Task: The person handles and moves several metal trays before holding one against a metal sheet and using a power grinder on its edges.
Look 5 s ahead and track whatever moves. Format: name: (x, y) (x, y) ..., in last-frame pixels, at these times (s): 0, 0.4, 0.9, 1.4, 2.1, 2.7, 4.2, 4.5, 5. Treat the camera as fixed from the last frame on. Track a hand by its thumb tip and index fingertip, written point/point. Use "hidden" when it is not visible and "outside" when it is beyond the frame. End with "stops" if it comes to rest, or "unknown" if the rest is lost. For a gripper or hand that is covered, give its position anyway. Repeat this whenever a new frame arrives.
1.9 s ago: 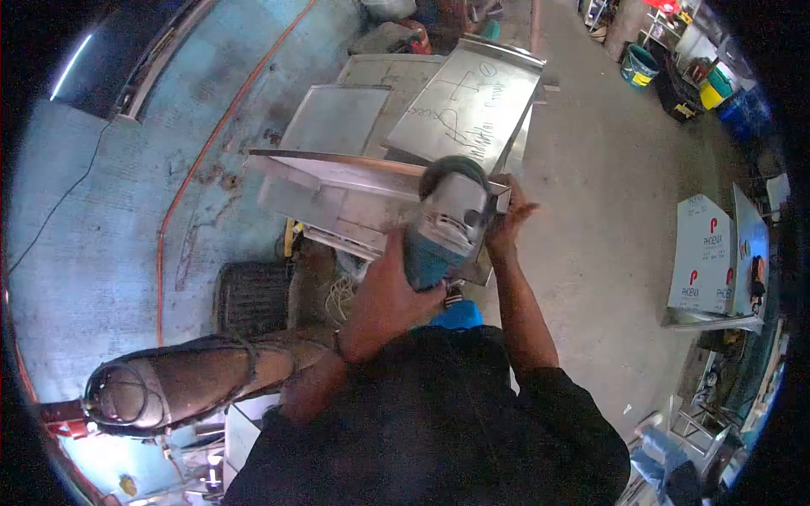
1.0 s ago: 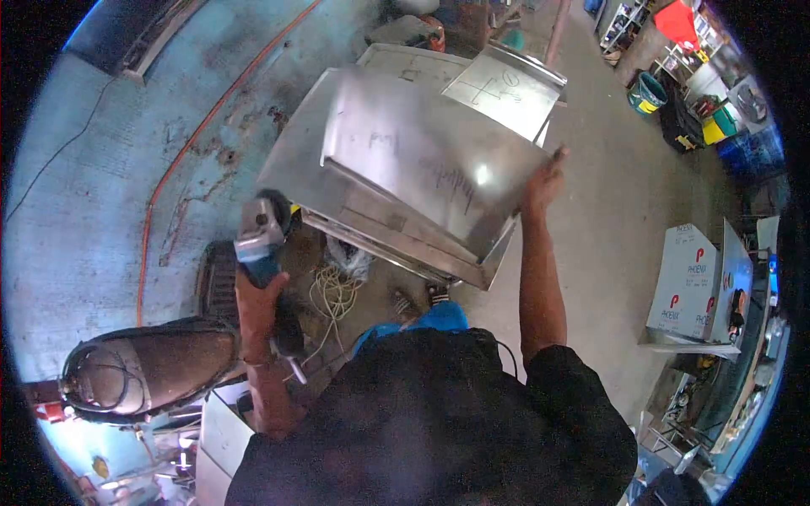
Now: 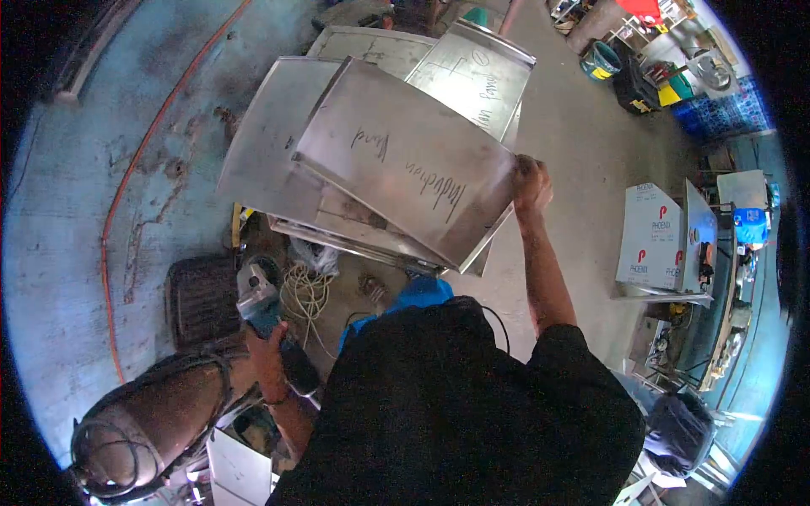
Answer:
teal and silver angle grinder: (263, 311) (278, 296) (283, 296) (275, 305) (274, 323) (265, 330) (257, 331) (262, 334) (267, 334)
steel tray marked "Induction Panel": (408, 159) (415, 161) (416, 161) (403, 164) (395, 161) (397, 160) (396, 156) stops
left hand: (283, 324)/(260, 316) (300, 309)/(272, 307) (302, 311)/(278, 306) (297, 325)/(269, 318) (295, 331)/(277, 325) (284, 337)/(267, 333) (275, 336)/(255, 334) (280, 339)/(263, 335) (283, 340)/(261, 340)
right hand: (517, 165)/(521, 157) (523, 162)/(524, 154) (512, 153)/(512, 151) (479, 126)/(481, 122) (436, 105)/(438, 101) (404, 81)/(409, 72) (350, 67)/(345, 50) (367, 89)/(335, 75) (353, 101)/(328, 84)

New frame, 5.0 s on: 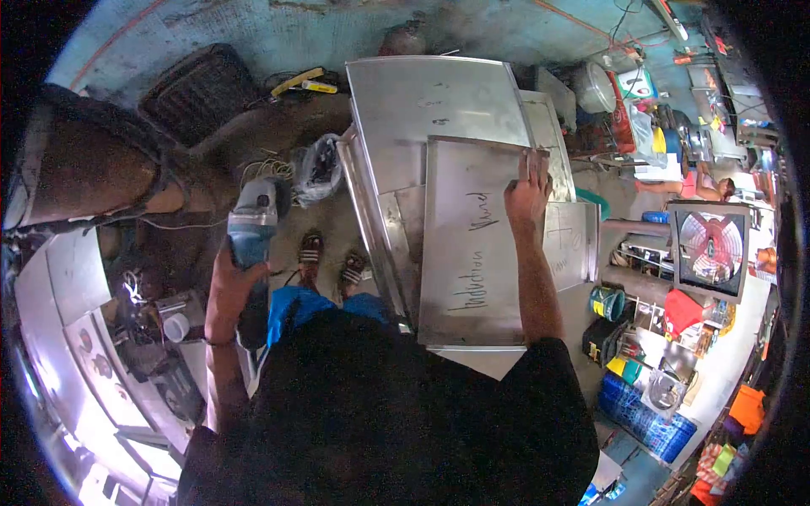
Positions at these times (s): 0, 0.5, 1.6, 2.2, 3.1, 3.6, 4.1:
teal and silver angle grinder: (252, 238) (331, 198) (385, 143) (391, 145) (430, 153) (441, 154) (458, 154)
left hand: (262, 262)/(237, 233) (334, 235)/(305, 187) (371, 168)/(369, 124) (379, 172)/(373, 123) (418, 178)/(415, 134) (428, 179)/(432, 136) (448, 178)/(451, 138)
right hand: (518, 182)/(527, 153) (537, 232)/(557, 225) (522, 229)/(538, 244) (521, 232)/(535, 249) (521, 236)/(536, 249) (523, 236)/(538, 248) (535, 238)/(539, 248)

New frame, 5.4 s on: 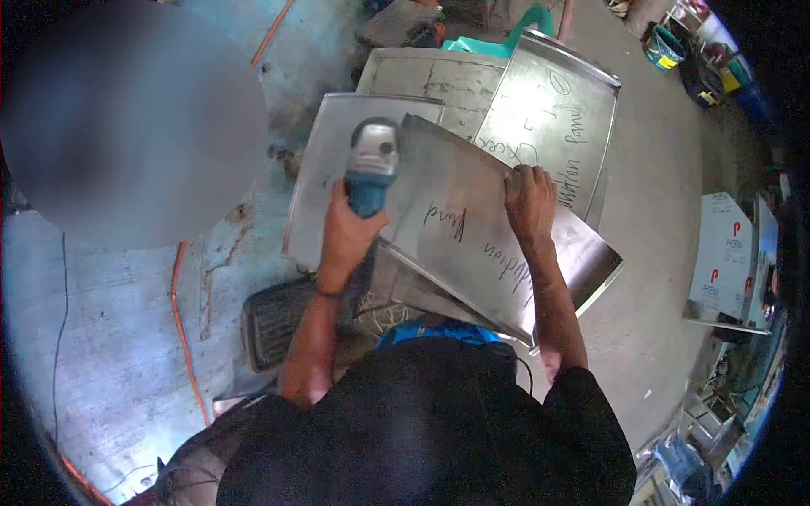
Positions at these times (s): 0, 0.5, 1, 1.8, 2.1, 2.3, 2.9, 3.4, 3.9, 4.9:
teal and silver angle grinder: (370, 178) (296, 276) (299, 290) (341, 283) (345, 280) (349, 271) (380, 211) (393, 163) (327, 253) (329, 271)
steel tray marked "Induction Panel": (487, 233) (461, 236) (444, 238) (460, 235) (458, 236) (461, 235) (476, 233) (480, 233) (460, 230) (437, 237)
left hand: (385, 212)/(356, 182) (317, 302)/(285, 279) (314, 312)/(290, 295) (354, 309)/(324, 286) (357, 305)/(325, 284) (360, 295)/(327, 269) (389, 241)/(361, 212) (405, 196)/(377, 168) (338, 286)/(311, 261) (342, 299)/(308, 273)
right hand: (508, 176)/(520, 173) (391, 130)/(408, 135) (386, 155)/(395, 158) (498, 162)/(505, 163) (502, 168)/(512, 173) (506, 168)/(515, 174) (510, 169)/(521, 175) (512, 175)/(520, 175) (393, 143)/(404, 147) (372, 183)/(381, 187)

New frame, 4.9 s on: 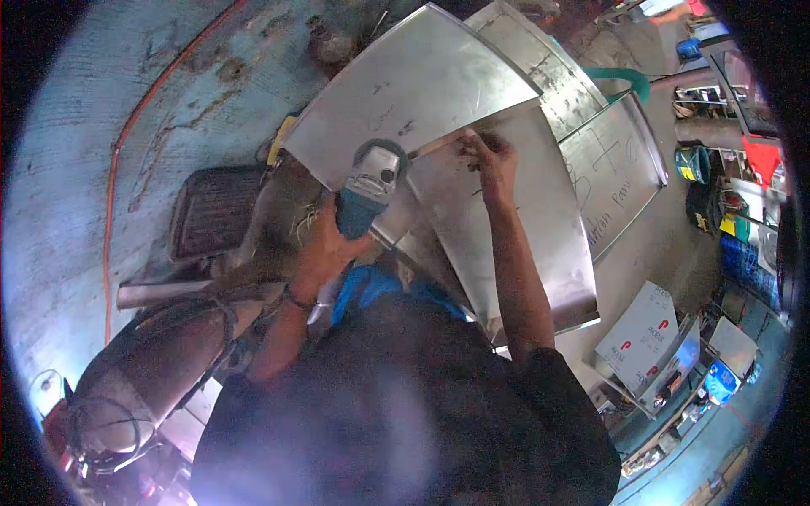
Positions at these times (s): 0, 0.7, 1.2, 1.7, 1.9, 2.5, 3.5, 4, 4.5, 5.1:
teal and silver angle grinder: (366, 196) (358, 210) (359, 210) (362, 209) (362, 210) (361, 214) (379, 205) (375, 209) (427, 183) (520, 140)
steel tray marked "Induction Panel": (504, 221) (500, 225) (502, 225) (500, 224) (501, 223) (500, 223) (507, 222) (507, 223) (517, 227) (529, 236)
left hand: (372, 236)/(333, 186) (364, 247)/(328, 203) (368, 249)/(328, 207) (370, 245)/(331, 202) (372, 246)/(333, 202) (373, 249)/(340, 204) (384, 242)/(347, 192) (379, 249)/(348, 201) (428, 220)/(404, 174) (513, 179)/(499, 128)
right hand: (470, 131)/(469, 137) (447, 143)/(445, 149) (424, 157)/(426, 158) (568, 176)/(577, 175) (573, 194)/(580, 200) stops

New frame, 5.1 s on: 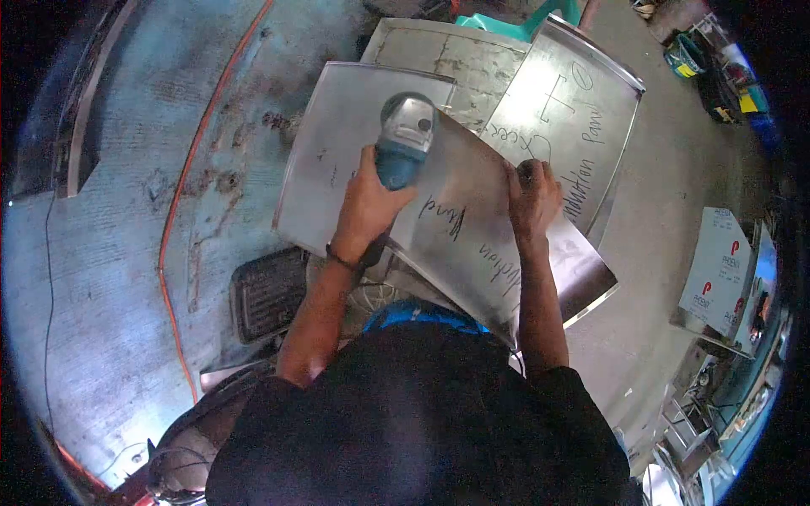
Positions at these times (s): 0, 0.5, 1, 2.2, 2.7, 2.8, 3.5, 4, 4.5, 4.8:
teal and silver angle grinder: (402, 149) (325, 224) (313, 253) (312, 260) (308, 266) (308, 266) (301, 269) (296, 268) (300, 266) (304, 266)
steel tray marked "Induction Panel": (481, 230) (469, 225) (447, 229) (429, 234) (431, 236) (427, 235) (431, 235) (429, 237) (436, 235) (449, 235)
left hand: (412, 189)/(381, 151) (340, 260)/(313, 228) (328, 285)/(295, 257) (326, 290)/(294, 265) (320, 296)/(293, 275) (322, 296)/(291, 276) (316, 295)/(292, 278) (311, 293)/(291, 279) (315, 294)/(292, 276) (320, 294)/(297, 273)
right hand: (510, 167)/(524, 171) (403, 141)/(413, 144) (393, 134)/(402, 136) (363, 181)/(370, 184) (381, 221)/(362, 192) (378, 223)/(358, 194) (375, 250)/(348, 229) (394, 155)/(394, 115) (410, 141)/(407, 105) (420, 105)/(434, 103)

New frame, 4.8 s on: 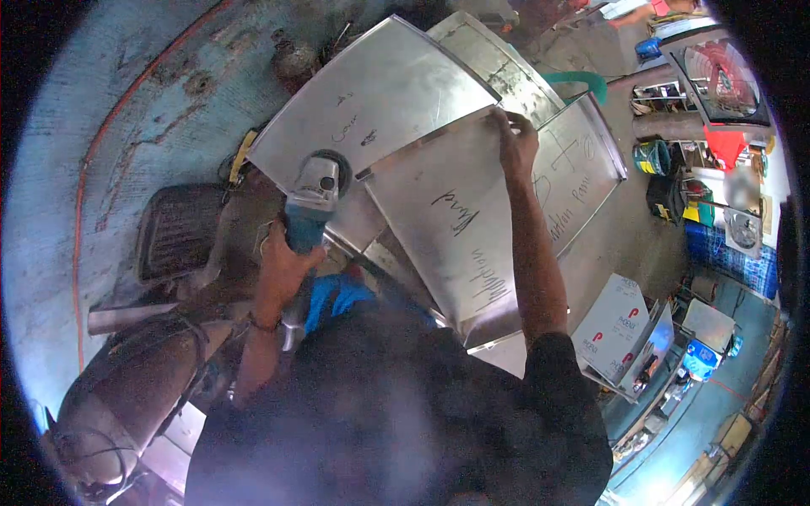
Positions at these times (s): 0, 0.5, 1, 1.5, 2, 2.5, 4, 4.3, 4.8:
teal and silver angle grinder: (309, 211) (309, 213) (313, 220) (350, 228) (350, 244) (371, 302) (363, 345) (369, 348) (371, 351)
steel tray marked "Induction Panel": (462, 230) (465, 228) (486, 233) (476, 242) (479, 241) (488, 262) (477, 258) stops
left hand: (322, 250)/(291, 217) (318, 255)/(282, 222) (325, 265)/(302, 225) (347, 275)/(325, 217) (345, 288)/(330, 229) (380, 346)/(343, 303) (378, 380)/(332, 346) (384, 383)/(345, 348) (384, 386)/(349, 353)
right hand: (498, 112)/(501, 116) (496, 108)/(496, 107) (560, 208)/(564, 206) (518, 333)/(520, 336) (499, 336)/(533, 330) (518, 341)/(526, 327) (542, 321)/(543, 308) (541, 316)/(544, 303) (550, 315)/(550, 306)

